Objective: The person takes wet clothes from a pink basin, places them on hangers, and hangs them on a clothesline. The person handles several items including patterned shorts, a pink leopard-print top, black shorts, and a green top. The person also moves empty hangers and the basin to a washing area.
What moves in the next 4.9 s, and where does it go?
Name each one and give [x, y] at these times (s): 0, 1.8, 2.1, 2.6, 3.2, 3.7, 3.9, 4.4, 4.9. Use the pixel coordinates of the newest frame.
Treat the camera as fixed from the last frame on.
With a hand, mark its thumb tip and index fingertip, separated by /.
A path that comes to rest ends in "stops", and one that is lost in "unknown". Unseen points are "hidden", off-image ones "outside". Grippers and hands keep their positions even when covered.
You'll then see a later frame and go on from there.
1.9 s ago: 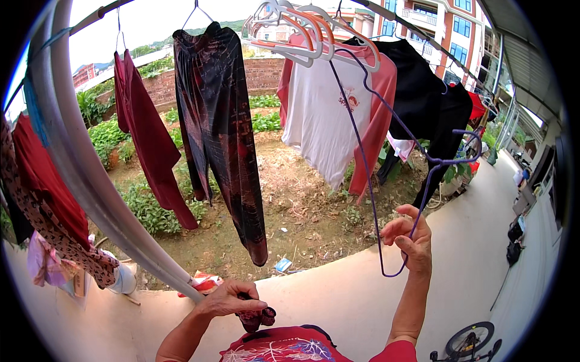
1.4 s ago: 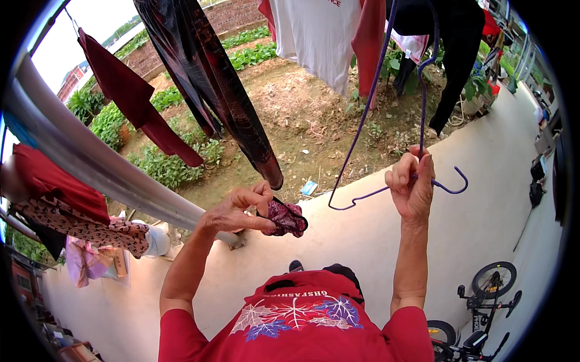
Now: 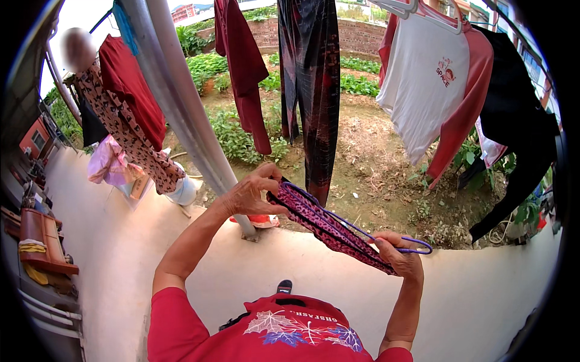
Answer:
purple wire hanger: [362, 233] [371, 230] [379, 224] [195, 147] [267, 146] [405, 190] [448, 211] [469, 237] [486, 214]
pink leopard-print underwear: [331, 231] [345, 302] [324, 287] [193, 255] [213, 251] [324, 292] [398, 305] [443, 302] [476, 258]
left hand: [284, 214]/[277, 201] [292, 225]/[280, 220] [226, 215]/[215, 186] [236, 230]/[260, 217] [240, 235]/[249, 233] [287, 253]/[291, 257] [320, 257]/[323, 251] [462, 281]/[462, 281] [485, 246]/[484, 249]
right hand: [376, 242]/[370, 242] [417, 301]/[407, 291] [415, 319]/[400, 305] [269, 294]/[259, 279] [276, 307]/[266, 293] [393, 325]/[379, 312] [445, 329]/[428, 319] [452, 302]/[451, 296] [483, 261]/[481, 259]

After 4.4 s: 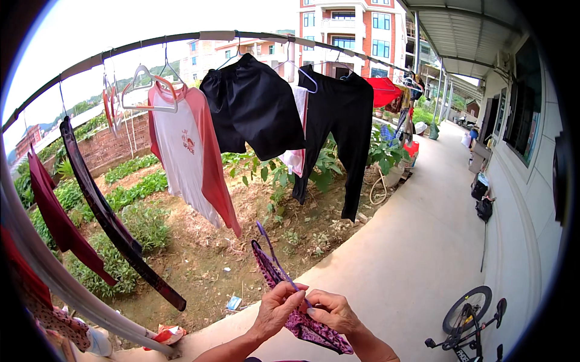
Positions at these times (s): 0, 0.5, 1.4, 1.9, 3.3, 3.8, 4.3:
purple wire hanger: [275, 259] [303, 217] [334, 155] [330, 147] [332, 156] [356, 158] [360, 167]
pink leopard-print underwear: [299, 319] [321, 256] [344, 169] [337, 156] [339, 164] [366, 168] [366, 173]
black long pants on a hanger: [337, 122] [337, 122] [345, 108] [341, 104] [372, 99] stops
left hand: [300, 293]/[306, 290] [324, 240]/[326, 242] [353, 171]/[353, 173] [348, 158]/[348, 160] [345, 169]/[345, 169] [361, 163]/[361, 164] [364, 170]/[363, 171]
right hand: [309, 312]/[303, 308] [330, 252]/[327, 252] [366, 81]/[369, 78] [357, 73]/[355, 69] [393, 90]/[396, 86] [386, 83]/[385, 78] [398, 79]/[397, 80]

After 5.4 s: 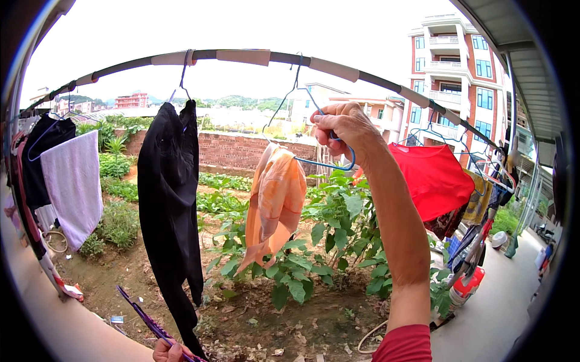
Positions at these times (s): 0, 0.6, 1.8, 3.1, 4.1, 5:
purple wire hanger: [136, 307] [134, 304] [101, 282] [150, 274] [97, 250] [42, 271]
pink leopard-print underwear: [159, 332] [155, 331] [116, 311] [159, 299] [100, 291] [45, 293]
black long pants on a hanger: [169, 199] [169, 199] [164, 202] [330, 196] [194, 217] [194, 217]
orange towel on a blue hanger: [275, 199] [368, 202] [315, 207] hidden hidden hidden
pale pink towel on a purple hanger: [74, 186] [74, 186] [74, 186] [74, 186] [74, 186] [68, 174]
left hand: [179, 344]/[178, 348] [179, 342]/[178, 344] [131, 326]/[132, 327] [178, 312]/[180, 313] [108, 286]/[114, 288] [59, 294]/[60, 295]
right hand: [317, 117]/[314, 124] [411, 121]/[405, 122] [166, 111]/[162, 108] [336, 121]/[340, 110] [60, 188]/[77, 168] [49, 125]/[48, 128]

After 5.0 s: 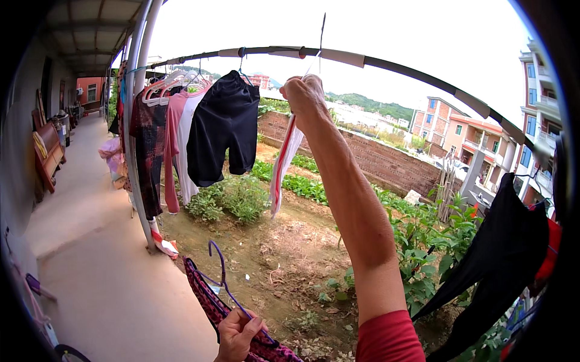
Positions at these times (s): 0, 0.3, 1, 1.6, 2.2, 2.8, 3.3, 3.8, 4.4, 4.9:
purple wire hanger: [223, 283] [257, 281] [331, 285] [352, 268] [299, 184] [277, 82] [264, 60] [267, 59] [269, 76] [269, 76]
pink leopard-print underwear: [220, 314] [255, 309] [314, 307] [343, 334] [271, 274] [277, 170] [249, 122] [255, 109] [222, 119] [222, 119]
pale pink towel on a purple hanger: [285, 158] [324, 176] [458, 223] [452, 244] [453, 237] stops
left hand: [258, 319]/[258, 319] [284, 322]/[284, 322] [345, 323]/[344, 322] [364, 305]/[363, 306] [306, 233]/[307, 237] [229, 216]/[228, 210] [197, 213]/[195, 210] [179, 203]/[177, 200] [174, 209]/[173, 205] [187, 271]/[195, 267]
right hand: [289, 91]/[284, 93] [392, 142]/[379, 131] [517, 212]/[512, 195] [522, 204]/[519, 196] [294, 267]/[306, 245] [288, 150]/[285, 145] [269, 93]/[269, 92] [265, 80]/[267, 80] [213, 94]/[233, 83] [206, 291]/[209, 286]

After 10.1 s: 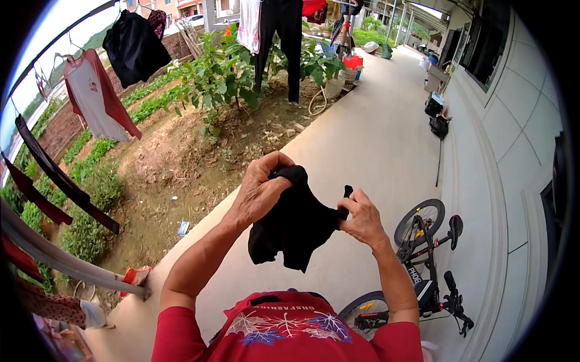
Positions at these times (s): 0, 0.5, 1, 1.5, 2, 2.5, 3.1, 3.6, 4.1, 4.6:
black boxer shorts: [293, 222] [267, 183] [217, 219] [174, 211] [144, 232] [138, 211] [165, 204] [144, 192] [137, 194] [139, 196]
left hand: [291, 178]/[294, 174] [197, 155]/[203, 139] [164, 205]/[176, 196] [128, 190]/[134, 186] [154, 191]/[148, 176] [165, 234]/[158, 224] [142, 209]/[142, 205] [97, 186]/[99, 185] [106, 198]/[100, 187] [107, 221]/[111, 210]
right hand: [341, 216]/[344, 204] [332, 150]/[335, 147] [286, 185]/[278, 177] [237, 178]/[224, 171] [148, 213]/[145, 172] [129, 177]/[125, 168] [191, 146]/[181, 135] [194, 124]/[184, 123] [176, 128]/[168, 125] [176, 137]/[169, 143]

